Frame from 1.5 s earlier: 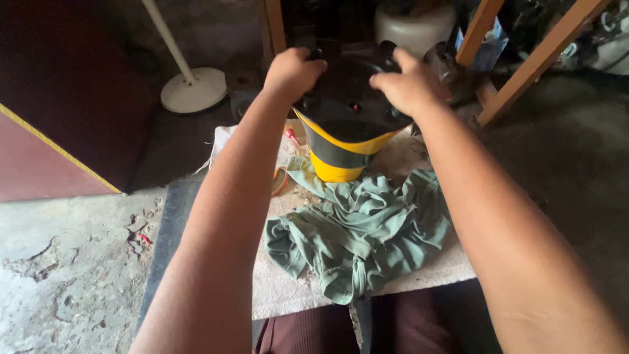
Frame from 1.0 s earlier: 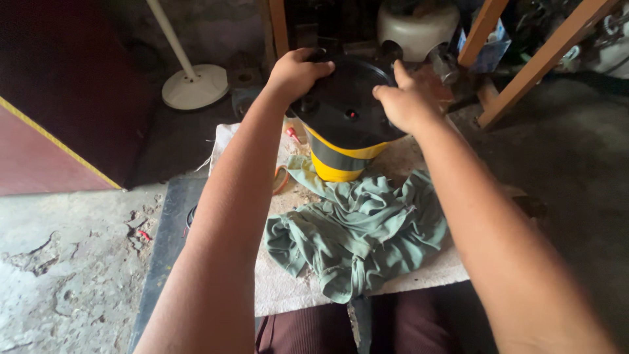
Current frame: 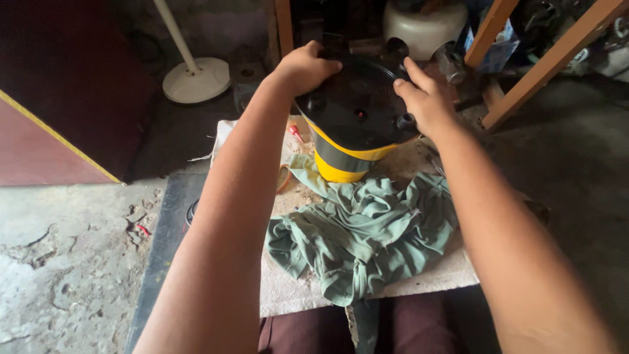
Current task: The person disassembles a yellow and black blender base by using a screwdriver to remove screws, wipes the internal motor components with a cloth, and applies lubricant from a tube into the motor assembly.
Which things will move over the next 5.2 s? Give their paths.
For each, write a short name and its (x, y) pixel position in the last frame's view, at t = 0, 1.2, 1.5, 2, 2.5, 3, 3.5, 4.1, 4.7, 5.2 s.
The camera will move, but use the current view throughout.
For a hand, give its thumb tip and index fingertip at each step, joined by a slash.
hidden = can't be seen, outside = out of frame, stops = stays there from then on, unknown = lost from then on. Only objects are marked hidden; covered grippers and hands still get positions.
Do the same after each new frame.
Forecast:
yellow and black blender base: (353, 116) (359, 124) stops
left hand: (337, 66)/(321, 55) (338, 78)/(323, 64) (342, 86)/(330, 70) (340, 82)/(330, 68) (339, 73)/(327, 67) (343, 80)/(321, 68) (337, 81)/(325, 77) (338, 81)/(327, 80) (336, 75)/(324, 64) (332, 75)/(320, 67)
right hand: (399, 85)/(409, 65) (397, 95)/(403, 65) (399, 102)/(405, 72) (398, 99)/(405, 67) (422, 111)/(421, 101) (407, 112)/(403, 94) (409, 123)/(415, 114) (408, 124)/(417, 119) (408, 123)/(414, 117) (406, 120)/(413, 113)

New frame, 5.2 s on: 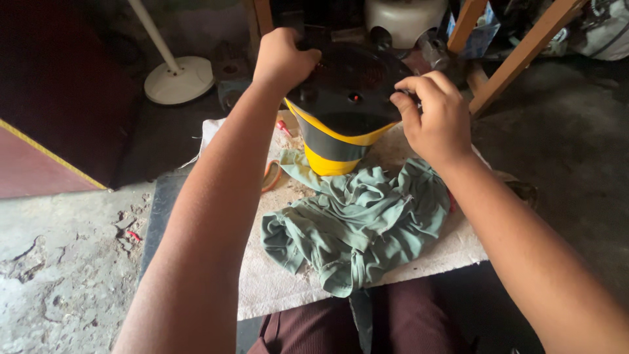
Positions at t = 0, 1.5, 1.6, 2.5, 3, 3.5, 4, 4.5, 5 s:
yellow and black blender base: (344, 106) (354, 109) (353, 111) (347, 111) (355, 103) (352, 105) (343, 106) (295, 91) (353, 104)
pale green cloth: (354, 223) (354, 223) (354, 223) (354, 223) (354, 223) (348, 228) (365, 220) (420, 151) (563, 87)
left hand: (316, 55)/(303, 48) (319, 68)/(299, 58) (320, 68)/(296, 55) (318, 69)/(291, 48) (319, 60)/(299, 47) (317, 57)/(297, 59) (305, 61)/(288, 61) (240, 85)/(247, 94) (308, 64)/(288, 66)

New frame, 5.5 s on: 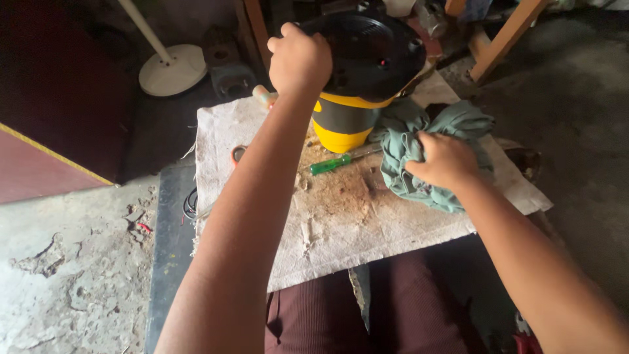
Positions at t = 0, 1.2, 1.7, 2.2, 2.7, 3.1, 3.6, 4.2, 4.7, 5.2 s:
yellow and black blender base: (359, 79) (354, 79) (347, 78) (353, 77) (341, 80) (334, 82) (334, 84) (335, 83) stops
small metal screw: hidden hidden hidden (419, 47) (399, 48) (390, 64) (393, 65) (388, 67) (391, 70) hidden
left hand: (317, 35)/(294, 35) (311, 38)/(286, 39) (301, 39)/(278, 41) (310, 38)/(288, 35) (295, 49)/(278, 27) (288, 51)/(271, 32) (287, 50)/(270, 29) (288, 50)/(272, 30) (287, 51)/(269, 30) (281, 51)/(266, 35)
right hand: (411, 162)/(423, 134) (366, 172)/(365, 167) (377, 135)/(375, 131) (422, 43)/(427, 26) (405, 46)/(408, 25) (396, 64)/(397, 41) (400, 66)/(403, 44) (394, 62)/(396, 55) (401, 67)/(394, 47) (378, 149)/(368, 148)

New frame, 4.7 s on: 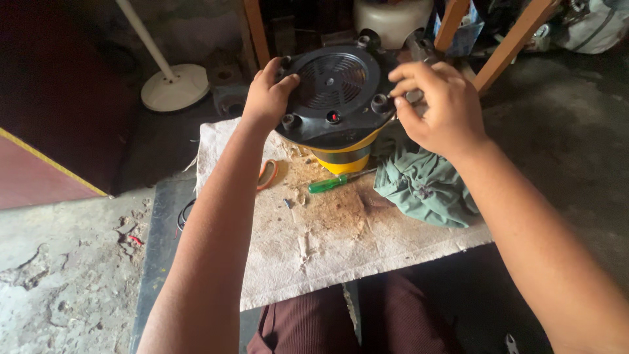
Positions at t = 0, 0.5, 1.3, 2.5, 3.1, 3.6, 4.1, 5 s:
green-handled screwdriver: (339, 181) (339, 181) (490, 45) (435, 25) (418, 33) (417, 37) (416, 40) (407, 179)
left hand: (295, 76)/(279, 57) (290, 76)/(276, 61) (281, 75)/(273, 65) (284, 76)/(277, 66) (288, 76)/(273, 63) (293, 77)/(278, 61) (298, 78)/(282, 59) (310, 102)/(268, 75)
right hand: (401, 95)/(395, 78) (377, 169)/(368, 168) (506, 42)/(526, 16) (454, 2)/(466, 6) (426, 7)/(433, 3) unknown

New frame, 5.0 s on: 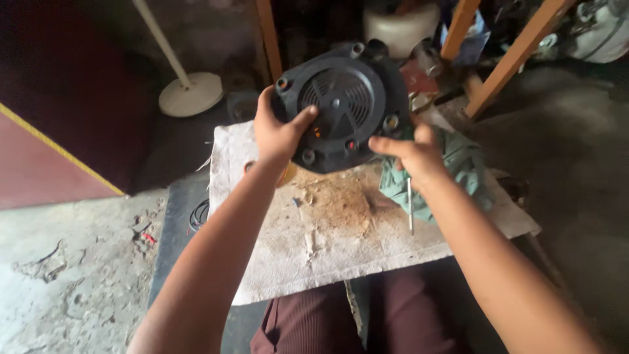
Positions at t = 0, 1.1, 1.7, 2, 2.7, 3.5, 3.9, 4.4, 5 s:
yellow and black blender base: (338, 110) (323, 153) stops
green-handled screwdriver: (408, 182) (419, 139) (401, 170) (393, 176) (398, 144) (397, 146) (396, 150) (401, 146) (399, 136)
left hand: (315, 110)/(277, 85) (320, 148)/(310, 104) (323, 147)/(311, 105) (322, 147)/(309, 104) (326, 143)/(309, 97) (326, 143)/(309, 102) stops
right hand: (375, 142)/(386, 118) (405, 150)/(400, 128) (400, 181)/(421, 187) (392, 188)/(409, 195) (395, 148)/(409, 142) (396, 150)/(402, 144) (397, 148)/(402, 153) (394, 153)/(408, 144) (399, 145)/(411, 138)

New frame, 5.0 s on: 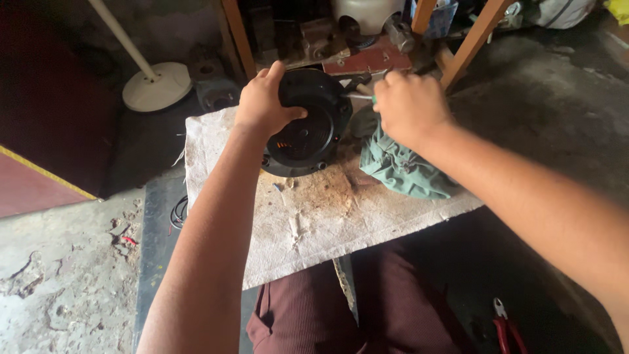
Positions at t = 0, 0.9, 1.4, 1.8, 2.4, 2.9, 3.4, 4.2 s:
green-handled screwdriver: (375, 99) (374, 105) (373, 107) (377, 108) (387, 102) (385, 98) (384, 103) (382, 111)
right hand: (375, 108)/(387, 101) (377, 117)/(385, 112) (372, 112)/(387, 116) (373, 116)/(389, 112) (413, 89)/(418, 80) (402, 101)/(400, 98) (388, 109)/(401, 103) (382, 115)/(395, 107)

